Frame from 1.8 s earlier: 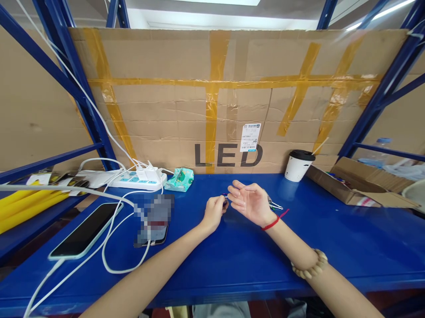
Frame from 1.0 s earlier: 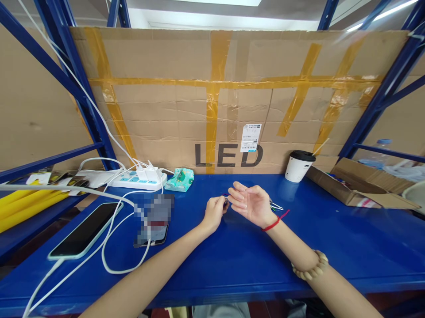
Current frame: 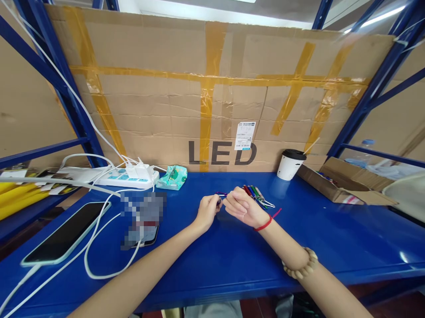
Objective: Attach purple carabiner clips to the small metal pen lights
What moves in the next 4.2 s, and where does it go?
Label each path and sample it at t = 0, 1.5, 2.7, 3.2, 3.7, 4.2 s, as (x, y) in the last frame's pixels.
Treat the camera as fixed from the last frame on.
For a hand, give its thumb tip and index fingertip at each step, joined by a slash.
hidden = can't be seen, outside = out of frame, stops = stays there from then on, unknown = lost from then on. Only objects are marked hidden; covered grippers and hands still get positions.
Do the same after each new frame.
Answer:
purple metal pen light: (219, 204) (220, 199) (213, 196) (214, 193) (215, 194) (215, 197)
left hand: (221, 194)/(216, 207) (219, 195)/(219, 208) (208, 193)/(212, 202) (212, 192)/(216, 201) (216, 192)/(220, 201) (216, 200)/(223, 198)
right hand: (231, 192)/(248, 208) (224, 192)/(214, 186) (213, 193)/(213, 191) stops

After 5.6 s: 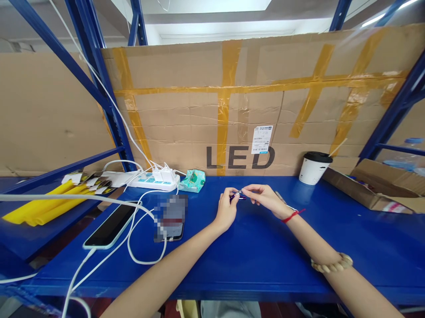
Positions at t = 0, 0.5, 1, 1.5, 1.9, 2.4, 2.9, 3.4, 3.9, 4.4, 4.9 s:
purple metal pen light: (235, 195) (242, 198) (245, 201) (246, 200) (245, 199) (246, 199) (245, 200) (244, 203) stops
left hand: (237, 195)/(238, 192) (242, 199)/(248, 194) (243, 202)/(251, 200) (245, 201)/(250, 200) (245, 201)/(249, 199) (246, 201)/(249, 198) (245, 202)/(249, 199) (246, 205)/(249, 202) (244, 205)/(247, 206) (246, 206)/(247, 204) (247, 206)/(246, 202)
right hand: (242, 191)/(241, 192) (245, 200)/(247, 202) (246, 204)/(250, 208) (247, 204)/(252, 207) (248, 203)/(252, 205) (247, 201)/(252, 207) (247, 204)/(251, 207) (245, 207)/(253, 210) (243, 205)/(248, 211) stops

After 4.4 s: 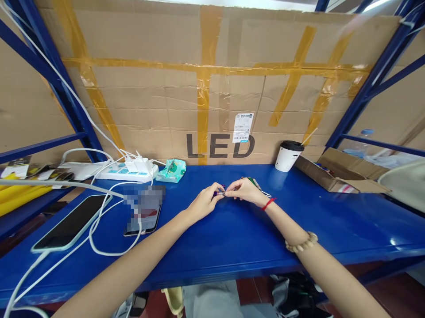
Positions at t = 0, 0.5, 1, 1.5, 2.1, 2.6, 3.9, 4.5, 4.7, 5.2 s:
left hand: (222, 195)/(224, 192) (223, 195)/(223, 190) (221, 191)/(225, 195) (223, 192)/(226, 197) (222, 196)/(225, 198) (222, 194)/(228, 192) (218, 186)/(221, 187) stops
right hand: (223, 194)/(225, 194) (221, 193)/(224, 197) (222, 189)/(223, 192) (224, 191)/(225, 190) (222, 192)/(226, 194) (221, 189)/(228, 196) (224, 197)/(224, 194) (219, 199)/(219, 194) (219, 198)/(219, 194) (213, 201)/(219, 195)

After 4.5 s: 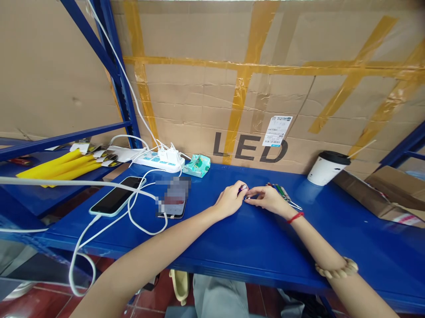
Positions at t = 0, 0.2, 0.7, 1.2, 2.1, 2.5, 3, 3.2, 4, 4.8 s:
small metal end cap: hidden hidden hidden hidden hidden (247, 175) (249, 173) (247, 175) (241, 186) (243, 192)
left hand: (245, 189)/(248, 189) (245, 188)/(247, 189) (245, 187)/(247, 188) (246, 189)/(247, 190) (246, 186)/(246, 188) (243, 183)/(244, 184) (241, 182)/(242, 186) (242, 182)/(243, 186) (232, 182)/(236, 195) (234, 182)/(236, 199)
right hand: (245, 200)/(244, 195) (245, 199)/(243, 195) (237, 201)/(243, 196) (242, 194)/(240, 195) (245, 184)/(240, 186) (248, 174)/(247, 175) (250, 171)/(249, 174) (249, 173)/(248, 175) (242, 183)/(242, 185) (241, 193)/(243, 195)

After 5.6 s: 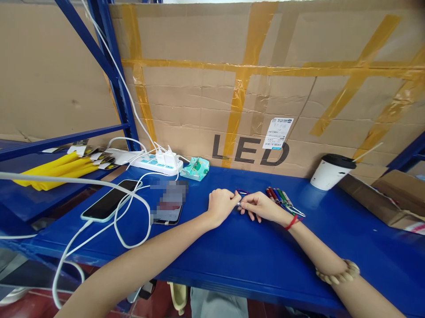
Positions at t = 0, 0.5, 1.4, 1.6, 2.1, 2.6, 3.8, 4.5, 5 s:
purple metal pen light: (238, 203) (238, 203) (240, 198) (242, 198) (241, 199) (242, 198) (236, 194) (239, 199) (238, 200)
small metal end cap: (240, 206) (241, 206) hidden hidden hidden hidden (241, 194) (242, 202) (241, 201)
left hand: (237, 191)/(234, 207) (241, 189)/(238, 202) (242, 188)/(240, 205) (242, 189)/(241, 202) (242, 191)/(239, 205) (242, 191)/(239, 201) (245, 185)/(236, 197) (244, 192)/(235, 201) (241, 193)/(234, 202)
right hand: (237, 204)/(239, 212) (239, 204)/(243, 213) (242, 190)/(243, 209) (241, 194)/(250, 208) (240, 195)/(249, 208) (240, 194)/(249, 208) (243, 194)/(244, 194) (240, 201)/(245, 203) (239, 200)/(244, 204)

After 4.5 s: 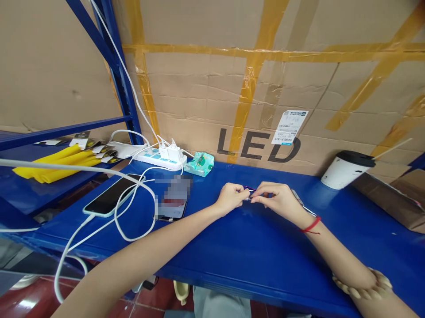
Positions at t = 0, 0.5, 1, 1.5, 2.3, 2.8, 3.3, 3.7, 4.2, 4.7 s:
left hand: (253, 190)/(242, 199) (249, 190)/(241, 199) (250, 192)/(244, 201) (248, 197)/(243, 204) (248, 195)/(244, 203) (248, 188)/(243, 200) (245, 189)/(241, 203) (248, 193)/(248, 201) (249, 192)/(253, 191) (251, 196)/(252, 196)
right hand: (249, 199)/(253, 201) (247, 198)/(252, 202) (248, 201)/(252, 205) (248, 208)/(254, 211) (247, 205)/(253, 212) (248, 198)/(255, 208) (247, 202)/(254, 208) (246, 199)/(253, 206) (250, 190)/(255, 197) (254, 195)/(254, 195)

